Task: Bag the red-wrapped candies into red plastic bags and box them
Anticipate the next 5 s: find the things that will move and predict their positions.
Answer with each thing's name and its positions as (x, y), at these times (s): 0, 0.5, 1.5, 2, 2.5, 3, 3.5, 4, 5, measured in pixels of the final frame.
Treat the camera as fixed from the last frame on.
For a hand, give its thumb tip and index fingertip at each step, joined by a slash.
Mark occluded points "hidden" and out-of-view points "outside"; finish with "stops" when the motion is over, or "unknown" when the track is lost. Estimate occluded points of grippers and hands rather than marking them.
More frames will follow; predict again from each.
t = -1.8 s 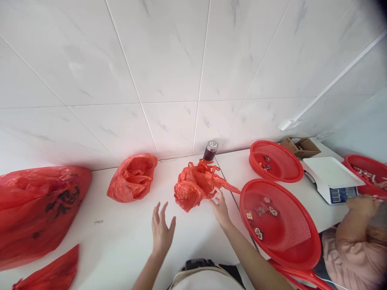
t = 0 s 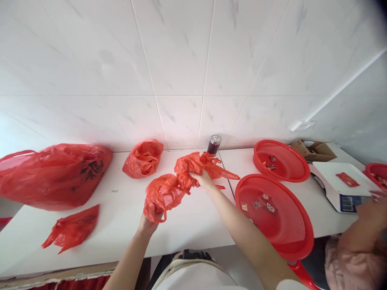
small red plastic bag: (162, 196) (177, 208) (170, 214) (176, 208) (183, 202) (190, 196) (197, 214) (192, 209) (195, 220)
crumpled bunch of red plastic bags: (188, 169) (177, 154) stops
small red plastic bag: (213, 169) (213, 169) (196, 173) (187, 147) (190, 149) (192, 152) stops
handful of red-wrapped candies: (245, 208) (245, 208) (245, 208) (245, 208) (245, 208) (245, 208) (245, 208) (245, 208) (227, 195)
left hand: (157, 200)/(158, 197) (174, 204)/(175, 203) (159, 219)/(153, 206) unknown
right hand: (191, 171)/(192, 163) (180, 210)/(181, 200) (203, 177)/(202, 174) (192, 148)/(195, 147) (196, 152)/(201, 148) (187, 200)/(184, 200) (199, 219)/(198, 205) (201, 222)/(197, 206) (223, 199)/(226, 185)

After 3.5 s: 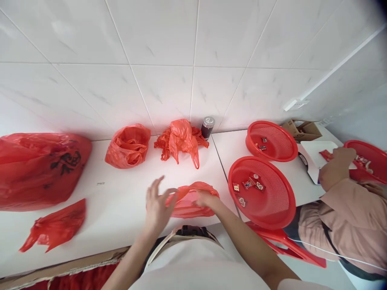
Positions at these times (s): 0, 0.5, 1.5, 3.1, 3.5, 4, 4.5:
handful of red-wrapped candies: (239, 194) (239, 194) (219, 178) (183, 199) stops
handful of red-wrapped candies: (254, 183) (254, 183) (254, 183) (235, 175) (245, 188) (239, 187) (223, 191)
left hand: (175, 196)/(177, 192) (155, 196)/(167, 191) (166, 209)/(175, 190) (171, 203)/(170, 189) (168, 201)/(157, 191) (167, 205)/(160, 205) (167, 209)/(164, 213)
right hand: (193, 205)/(191, 192) (195, 208)/(190, 193) (216, 184)/(219, 170) (231, 180)/(234, 171) (242, 188)/(242, 184) (240, 188)/(239, 182) unknown

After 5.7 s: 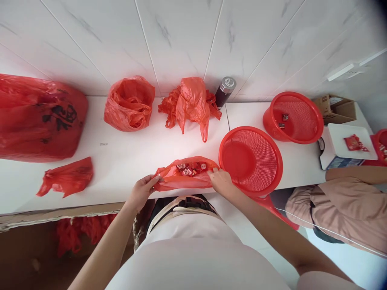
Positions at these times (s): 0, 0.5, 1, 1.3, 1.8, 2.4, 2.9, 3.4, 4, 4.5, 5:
small red plastic bag: (186, 174) (181, 166) (184, 167) (183, 173) (179, 147) (189, 149) (187, 151) (191, 157) (187, 167) (184, 163) (183, 163)
handful of red-wrapped candies: (183, 168) (176, 169) (179, 165) (176, 171) hidden hidden hidden hidden hidden hidden hidden
handful of red-wrapped candies: (197, 169) (187, 168) (193, 167) (189, 172) hidden hidden hidden hidden hidden hidden hidden
left hand: (160, 176)/(162, 178) (157, 172)/(152, 154) (146, 171)/(148, 172) (156, 163)/(158, 157) (192, 129)/(187, 142) (181, 146)/(190, 149) (178, 155)/(185, 146) (182, 157)/(190, 153) (183, 171)/(185, 162) (176, 162)/(174, 157) (172, 164)/(171, 160)
right hand: (212, 177)/(208, 173) (219, 152)/(213, 149) (223, 155)/(225, 146) (219, 150)/(217, 140) (192, 133)/(184, 123) (193, 133)/(183, 126) (193, 134)/(195, 136) (202, 131)/(202, 134) (191, 167)/(192, 161) (201, 160)/(195, 157) (194, 160)/(196, 156)

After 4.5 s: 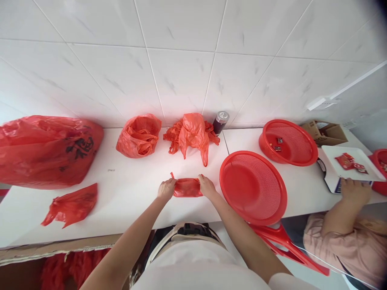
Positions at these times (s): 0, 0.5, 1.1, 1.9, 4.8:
small red plastic bag: (187, 188) (185, 187) (180, 188) (89, 203) (98, 200)
red plastic mesh basket: (288, 143) (288, 143) (288, 143) (288, 143) (243, 183)
left hand: (179, 187)/(177, 182) (175, 188)/(174, 185) (167, 196)/(168, 190) (83, 204)/(79, 199) (192, 149)/(188, 142)
right hand: (204, 185)/(198, 181) (196, 184)/(199, 180) (192, 175)/(193, 174) (192, 189)/(193, 189) (244, 187)/(240, 184)

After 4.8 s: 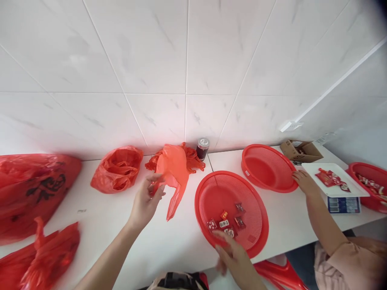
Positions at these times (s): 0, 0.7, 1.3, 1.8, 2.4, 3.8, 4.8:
small red plastic bag: (173, 169) (156, 235) (158, 242) (161, 252) (157, 246) (156, 245) (157, 243)
handful of red-wrapped candies: (223, 225) (223, 225) (223, 225) (213, 222) (210, 221) (152, 244) (156, 240)
handful of red-wrapped candies: (239, 215) (239, 215) (239, 215) (239, 215) (239, 215) (213, 225) (215, 235)
left hand: (162, 187)/(160, 178) (120, 222)/(123, 215) (125, 246)/(144, 231) (136, 257)/(144, 232) (122, 256)/(126, 256) (134, 255)/(137, 240) (137, 244)/(136, 225)
right hand: (223, 225)/(220, 220) (172, 246)/(168, 226) (179, 247)/(174, 235) (206, 227)/(211, 215) (210, 222)/(213, 220) (216, 230)/(215, 213) (180, 223)/(176, 220)

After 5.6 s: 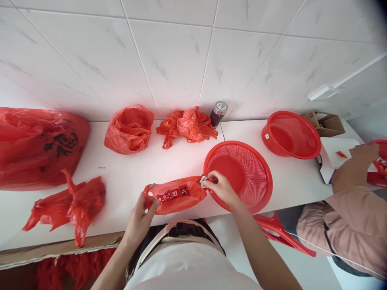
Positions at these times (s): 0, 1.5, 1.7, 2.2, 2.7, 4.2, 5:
small red plastic bag: (176, 196) (161, 201) (167, 202) (163, 216) (154, 208) (159, 205) (167, 197)
handful of red-wrapped candies: (172, 195) (157, 199) hidden hidden hidden hidden hidden
right hand: (204, 182)/(206, 182) (202, 187)/(201, 182) (176, 204)/(172, 205) (177, 205)/(172, 206) (162, 196)/(152, 195) (169, 206)/(172, 195) (183, 185)/(181, 182)

